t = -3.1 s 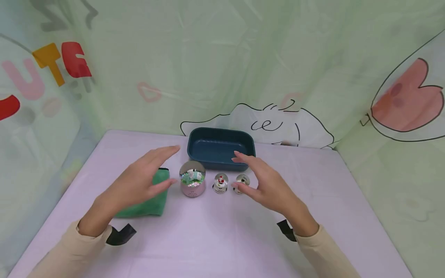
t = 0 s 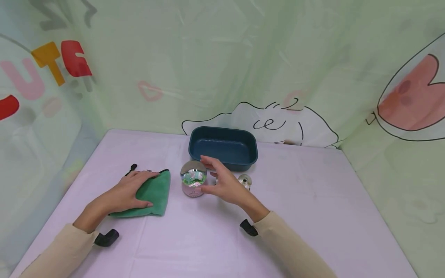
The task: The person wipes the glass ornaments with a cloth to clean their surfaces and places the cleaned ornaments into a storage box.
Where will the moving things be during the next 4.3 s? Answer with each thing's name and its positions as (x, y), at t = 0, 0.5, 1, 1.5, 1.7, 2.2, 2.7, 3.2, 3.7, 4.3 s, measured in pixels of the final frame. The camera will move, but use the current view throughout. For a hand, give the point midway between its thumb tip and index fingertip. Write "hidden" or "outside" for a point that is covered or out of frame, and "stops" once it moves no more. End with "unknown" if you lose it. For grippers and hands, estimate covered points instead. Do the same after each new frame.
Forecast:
green cleaning cloth: (147, 194) (147, 194) (147, 199) (142, 195) (142, 192) (146, 182) (154, 173) (158, 172) (167, 169) (174, 165)
large snow globe with pink base: (194, 178) (194, 178) (194, 178) (194, 178) (194, 178) (194, 178) (193, 178) (198, 172) (211, 167) (215, 164)
left hand: (166, 189) (168, 191) (165, 194) (161, 185) (158, 180) (157, 171) (160, 162) (164, 160) (172, 156) (180, 151)
right hand: (210, 173) (209, 172) (207, 172) (205, 172) (204, 172) (204, 173) (204, 174) (206, 169) (219, 164) (226, 166)

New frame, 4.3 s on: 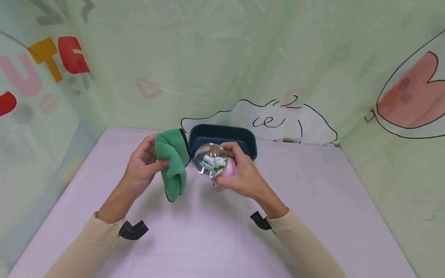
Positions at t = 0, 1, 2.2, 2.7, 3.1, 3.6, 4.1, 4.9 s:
green cleaning cloth: (173, 162) (189, 165) (185, 161) (194, 162) (196, 163) (196, 161) (198, 160) (200, 163)
large snow globe with pink base: (215, 162) (215, 161) (215, 156) (225, 158) stops
left hand: (179, 148) (206, 153) (200, 149) (210, 150) (212, 149) (212, 148) (215, 147) (218, 150)
right hand: (226, 164) (220, 160) (228, 158) (239, 158) (240, 156) (237, 160) stops

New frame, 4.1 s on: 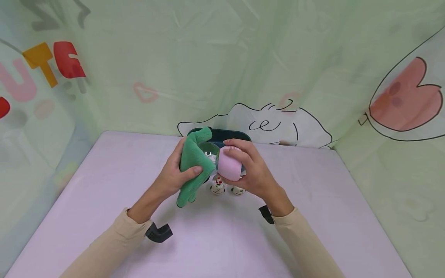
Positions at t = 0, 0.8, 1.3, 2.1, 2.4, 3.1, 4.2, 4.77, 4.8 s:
left hand: (211, 151) (214, 154) stops

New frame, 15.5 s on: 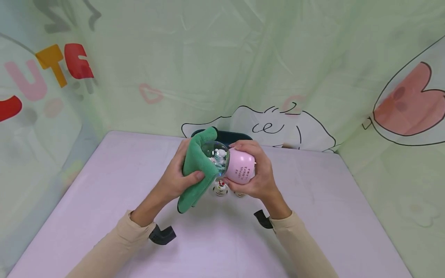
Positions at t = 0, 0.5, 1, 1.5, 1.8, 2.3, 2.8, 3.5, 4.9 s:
right hand: (241, 163) (242, 164) (239, 162) (237, 166) (236, 170) (238, 170) (245, 164) (250, 158) (246, 164)

